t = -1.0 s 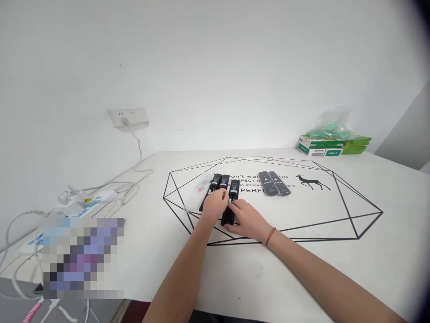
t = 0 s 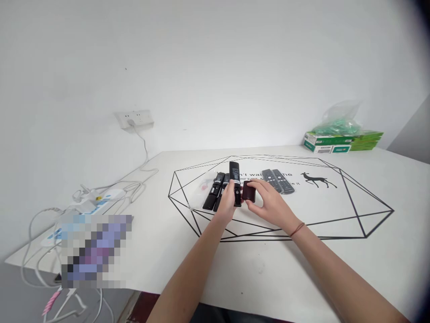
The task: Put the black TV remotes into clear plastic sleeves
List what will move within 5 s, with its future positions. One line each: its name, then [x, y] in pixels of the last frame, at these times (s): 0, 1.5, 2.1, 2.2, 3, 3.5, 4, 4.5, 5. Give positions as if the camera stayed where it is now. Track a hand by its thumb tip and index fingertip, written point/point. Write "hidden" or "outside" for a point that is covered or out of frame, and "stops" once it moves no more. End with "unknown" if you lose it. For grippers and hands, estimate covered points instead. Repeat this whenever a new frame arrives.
black TV remote: [235, 183] [246, 194] [235, 201] [233, 206] [230, 203] [224, 200] [235, 184] [240, 181] [250, 181]
clear plastic sleeve: hidden [199, 186] [201, 181] [201, 181] [216, 182] [222, 197] [237, 186] [241, 183] [250, 183]
left hand: [235, 182]/[240, 183] [206, 185]/[207, 182] [194, 179]/[194, 179] [194, 178]/[193, 179] [210, 175]/[209, 176] [214, 181]/[218, 178] [244, 186]/[249, 186] [252, 197]/[253, 188] [247, 195]/[250, 194]
right hand: [250, 201]/[246, 187] [250, 206]/[248, 201] [241, 211]/[240, 211] [238, 214]/[238, 214] [234, 211]/[237, 210] [235, 218]/[236, 203] [246, 200]/[244, 186] [252, 204]/[244, 186] [258, 196]/[249, 184]

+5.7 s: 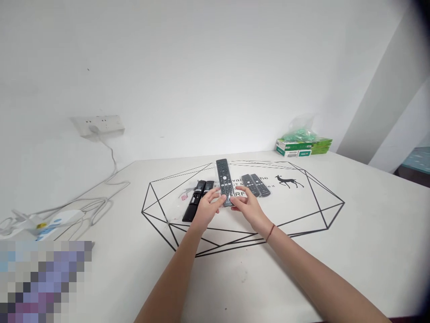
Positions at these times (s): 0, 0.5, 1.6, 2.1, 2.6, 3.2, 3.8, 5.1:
black TV remote: [225, 182] [273, 183] [268, 186] stops
black TV remote: [208, 188] [208, 188] [199, 207] [206, 211] [208, 207] [195, 194] [193, 195] [205, 197]
black battery cover: [200, 216] [200, 216] [204, 228] [208, 239] [209, 238] [206, 241] [203, 217] hidden
clear plastic sleeve: [225, 183] [273, 183] [268, 186] stops
left hand: [224, 196]/[221, 189] [206, 192]/[207, 189] [202, 200]/[203, 202] [214, 210]/[208, 207] [212, 211]/[207, 201] [204, 197]/[201, 192] [191, 189]/[203, 191] [211, 192]/[206, 185]
right hand: [233, 195]/[236, 188] [282, 187]/[279, 184] [205, 234]/[200, 220] [208, 248]/[199, 232] [208, 248]/[200, 234] [207, 250]/[199, 234] [208, 230]/[203, 216] [210, 223]/[212, 202]

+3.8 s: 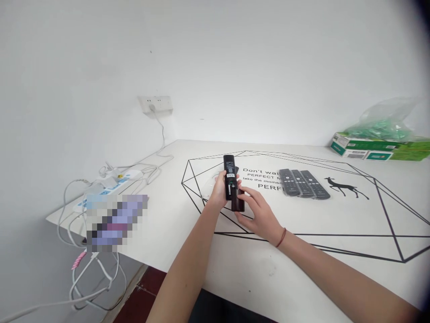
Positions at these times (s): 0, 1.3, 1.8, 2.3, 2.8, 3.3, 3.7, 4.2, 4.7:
black TV remote: [230, 177] [242, 181] [254, 182] [252, 183] [254, 183] [239, 192] [238, 191] [236, 192] [237, 187]
clear plastic sleeve: hidden hidden [213, 180] [215, 178] [215, 172] [211, 172] [210, 171] [215, 170] [230, 177]
left hand: [227, 171]/[237, 176] [247, 178]/[242, 170] [214, 182]/[212, 180] [212, 186]/[212, 183] [213, 174]/[210, 171] [205, 170]/[205, 166] [206, 170]/[202, 169] [215, 166]/[210, 164] [235, 176]/[234, 172]
right hand: [240, 213]/[237, 199] [241, 207]/[245, 187] [255, 202]/[255, 197] [254, 201]/[254, 197] [255, 201]/[254, 198] [248, 209]/[245, 205] [248, 210]/[243, 205] [246, 209]/[241, 203] [243, 202]/[243, 191]

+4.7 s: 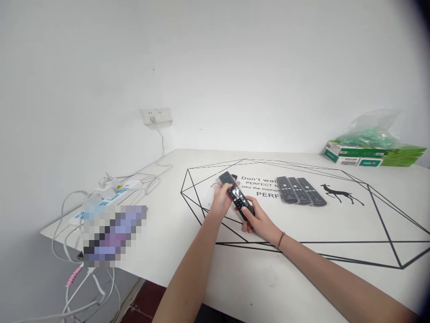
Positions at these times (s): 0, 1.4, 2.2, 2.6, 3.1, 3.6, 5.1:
black TV remote: [236, 196] [249, 179] [262, 190] [271, 183] [266, 180] [340, 190] [327, 191]
black TV remote: [229, 187] [229, 187] [229, 187] [229, 187] [229, 187] [229, 187] [233, 202]
black battery cover: [221, 203] [221, 203] [221, 203] [221, 203] [221, 203] hidden [234, 228]
clear plastic sleeve: [230, 186] [249, 182] [262, 193] [271, 184] [266, 180] [340, 190] [327, 191]
left hand: [234, 184]/[233, 181] [255, 194]/[259, 192] [266, 209]/[270, 207] [255, 193]/[259, 195] [262, 198]/[259, 185] [246, 190]/[245, 181] [237, 196]/[234, 196]
right hand: [243, 210]/[242, 200] [255, 206]/[251, 190] [264, 210]/[259, 191] [273, 203]/[265, 189] [269, 195]/[269, 187] [352, 197]/[347, 193] [233, 236]/[232, 219]

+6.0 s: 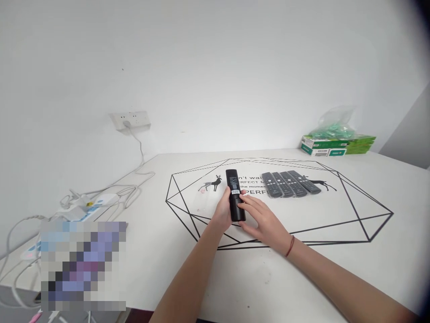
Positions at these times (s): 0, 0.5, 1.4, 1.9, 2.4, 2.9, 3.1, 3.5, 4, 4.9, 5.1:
black TV remote: [235, 194] [235, 195] [242, 203] [237, 206] [237, 208] [238, 207] [237, 207] [239, 205] [228, 206] [244, 185] [250, 187]
clear plastic sleeve: [202, 191] [202, 191] [203, 191] [204, 186] [207, 186] [207, 185] [208, 184] [217, 182] [219, 193] [244, 187] [250, 189]
left hand: [227, 186]/[244, 192] [230, 187]/[240, 191] [203, 191]/[203, 193] [200, 184]/[202, 181] [208, 184]/[205, 186] [211, 185]/[202, 187] [213, 185]/[202, 186] [228, 187]/[218, 180] [224, 188]/[226, 185] [252, 198]/[254, 192] [255, 204]/[258, 195]
right hand: [243, 222]/[237, 206] [244, 220]/[237, 207] [245, 216]/[251, 220] [244, 223]/[249, 225] [245, 224]/[249, 225] [246, 223]/[249, 222] [246, 223]/[249, 223] [244, 219]/[248, 222] [240, 229]/[234, 219] [257, 210]/[248, 196] [256, 207]/[250, 190]

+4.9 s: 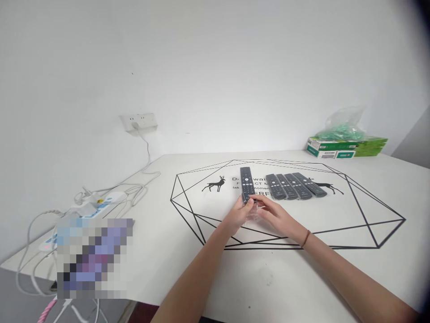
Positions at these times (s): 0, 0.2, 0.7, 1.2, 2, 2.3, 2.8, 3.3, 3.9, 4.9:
black TV remote: [247, 186] [253, 188] [255, 191] [251, 184] [323, 179] [320, 182] [321, 182] [321, 182] [321, 182] hidden
black remote in clear sleeve: [276, 187] [276, 187] [276, 187] [276, 187] [276, 187] [276, 187] [276, 187] [276, 187] [276, 187] [248, 185]
clear plastic sleeve: [247, 188] [253, 191] [255, 193] [251, 184] [323, 179] [320, 182] [321, 182] [321, 182] [321, 182] hidden
left hand: [255, 199]/[257, 193] [258, 205]/[261, 196] [249, 198]/[253, 199] [252, 197]/[253, 195] [242, 197]/[242, 195] [242, 199]/[243, 198] [242, 198]/[243, 204] [241, 203]/[244, 204] [241, 202]/[245, 204] [248, 189]/[252, 194]
right hand: [259, 211]/[250, 197] [259, 208]/[253, 191] [265, 204]/[256, 196] [257, 203]/[259, 192] [338, 189]/[333, 186] [334, 187]/[328, 186] [280, 196]/[276, 198] [250, 200]/[254, 205] [253, 199]/[254, 206] [252, 199]/[254, 198]

